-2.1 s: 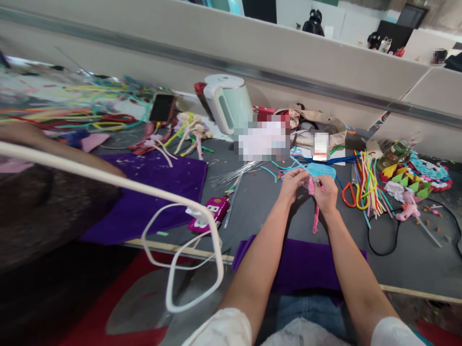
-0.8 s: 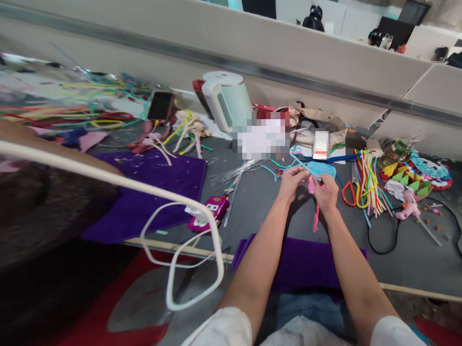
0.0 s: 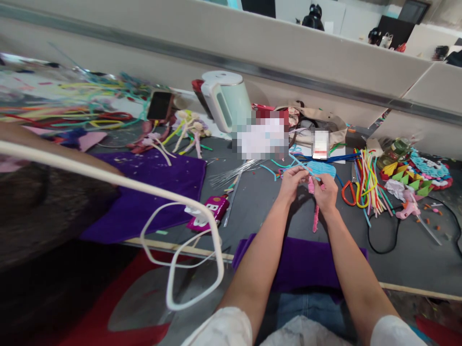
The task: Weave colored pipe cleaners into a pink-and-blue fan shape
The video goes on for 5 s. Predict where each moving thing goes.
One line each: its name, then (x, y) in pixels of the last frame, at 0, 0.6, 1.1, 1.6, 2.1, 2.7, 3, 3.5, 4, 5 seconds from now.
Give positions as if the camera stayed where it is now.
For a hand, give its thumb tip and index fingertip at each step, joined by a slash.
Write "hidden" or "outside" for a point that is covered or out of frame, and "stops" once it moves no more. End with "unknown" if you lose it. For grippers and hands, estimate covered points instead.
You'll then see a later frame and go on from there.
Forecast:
light blue pipe cleaner: (295, 160) (294, 159) (295, 159) (290, 156) (285, 156) (298, 160) (294, 162) (296, 161) (293, 161) (291, 156)

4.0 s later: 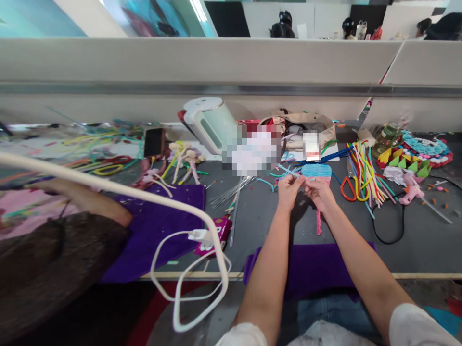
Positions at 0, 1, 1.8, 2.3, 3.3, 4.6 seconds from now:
light blue pipe cleaner: (283, 168) (281, 164) (283, 166) (270, 165) (268, 164) (273, 169)

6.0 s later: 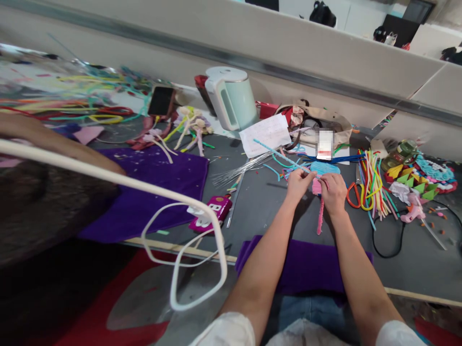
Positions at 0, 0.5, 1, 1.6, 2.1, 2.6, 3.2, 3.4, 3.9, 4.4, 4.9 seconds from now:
light blue pipe cleaner: (283, 157) (305, 147) (302, 142) (302, 155) (307, 156) (300, 153) (297, 143) (294, 142) (289, 150) (291, 142) (285, 151)

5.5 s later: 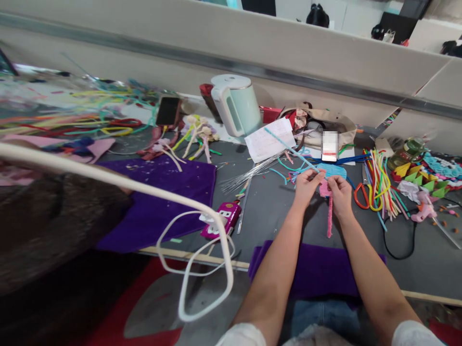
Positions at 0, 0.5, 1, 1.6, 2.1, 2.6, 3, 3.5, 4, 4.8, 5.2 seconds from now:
light blue pipe cleaner: (293, 151) (305, 162) (303, 165) (305, 157) (286, 150) (258, 167) (257, 164) (267, 162) (296, 165) (311, 169) (312, 169)
left hand: (325, 173)/(323, 178) (324, 172)/(319, 182) (318, 172)/(312, 182) (320, 174)/(316, 183) (306, 165)/(304, 173) (277, 160)/(283, 171) (275, 159)/(282, 170) (288, 160)/(292, 168) (311, 167)/(307, 175) (327, 177)/(318, 182) (327, 179)/(318, 183)
right hand: (328, 178)/(328, 183) (328, 180)/(325, 182) (327, 181)/(322, 182) (323, 185)/(320, 187) (329, 180)/(325, 181) (317, 175)/(316, 174) (306, 167)/(302, 168) (315, 171)/(317, 162) (333, 172)/(333, 173) (331, 175)/(332, 179) (329, 176)/(332, 181)

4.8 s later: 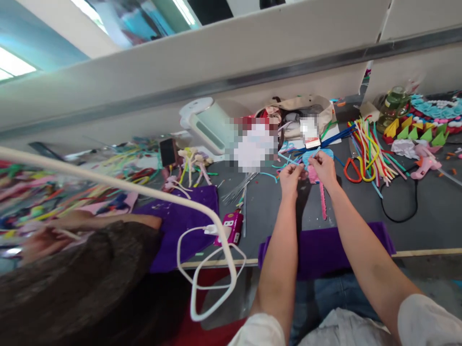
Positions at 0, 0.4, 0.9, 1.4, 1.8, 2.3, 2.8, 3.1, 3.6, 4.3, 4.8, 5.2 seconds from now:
light blue pipe cleaner: (287, 160) (289, 160) (290, 157) (292, 157) (293, 155) (289, 155) (284, 159) (275, 159) (276, 153) (287, 156) (287, 156) (281, 158)

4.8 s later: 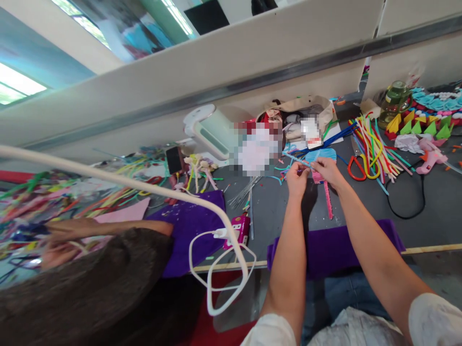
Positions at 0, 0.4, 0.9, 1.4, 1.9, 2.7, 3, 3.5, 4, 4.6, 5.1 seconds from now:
light blue pipe cleaner: (290, 157) (284, 159) (269, 162) (273, 165) (273, 161) (274, 162) (272, 163) (269, 169) (263, 177) (263, 183) (263, 182)
left hand: (310, 169)/(306, 170) (307, 165)/(306, 166) (304, 162)/(303, 161) (304, 163)/(307, 163) (306, 162)/(306, 161) (310, 164)/(307, 161) (308, 163)/(305, 164) (306, 161)/(306, 161) (297, 160)/(296, 162) stops
right hand: (309, 163)/(316, 170) (309, 164)/(310, 168) (308, 163)/(308, 163) (306, 164)/(309, 159) (310, 161)/(313, 163) (310, 158)/(313, 162) (309, 161)/(311, 164) (308, 162)/(307, 165) (299, 170)/(299, 173) (300, 162)/(303, 166) (297, 170)/(301, 168)

